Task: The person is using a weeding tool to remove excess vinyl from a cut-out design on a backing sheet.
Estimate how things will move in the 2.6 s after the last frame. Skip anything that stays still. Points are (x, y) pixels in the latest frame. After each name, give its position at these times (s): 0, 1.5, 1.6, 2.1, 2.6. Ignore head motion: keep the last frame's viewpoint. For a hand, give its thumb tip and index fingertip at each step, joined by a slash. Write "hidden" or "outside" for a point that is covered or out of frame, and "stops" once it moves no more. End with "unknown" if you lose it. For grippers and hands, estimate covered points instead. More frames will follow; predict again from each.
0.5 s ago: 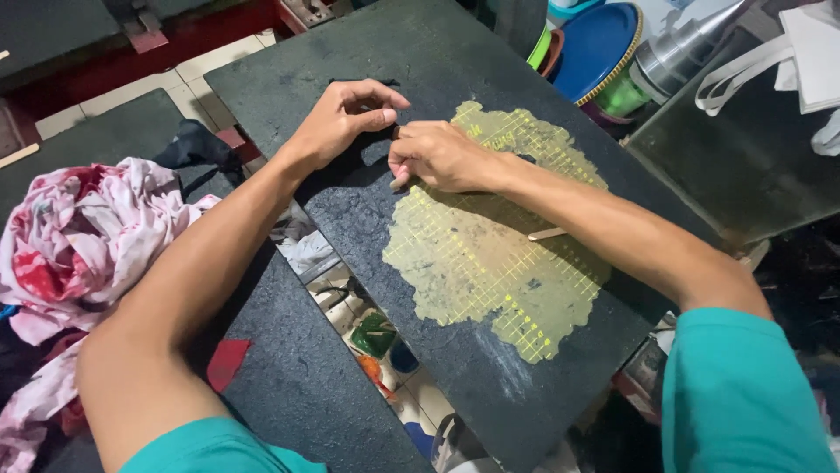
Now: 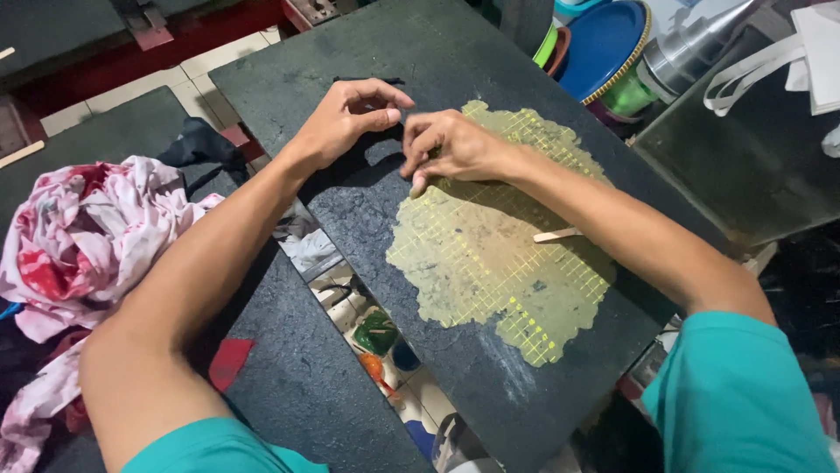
left hand: (400, 112)/(411, 107) (427, 172)/(418, 173) (424, 171)/(418, 172) (422, 192)/(424, 185) (422, 184)/(416, 184)
right hand: (413, 182)/(409, 177) (447, 157)/(439, 160) (450, 166)/(444, 169) (457, 166)/(456, 168) (482, 176)/(478, 179)

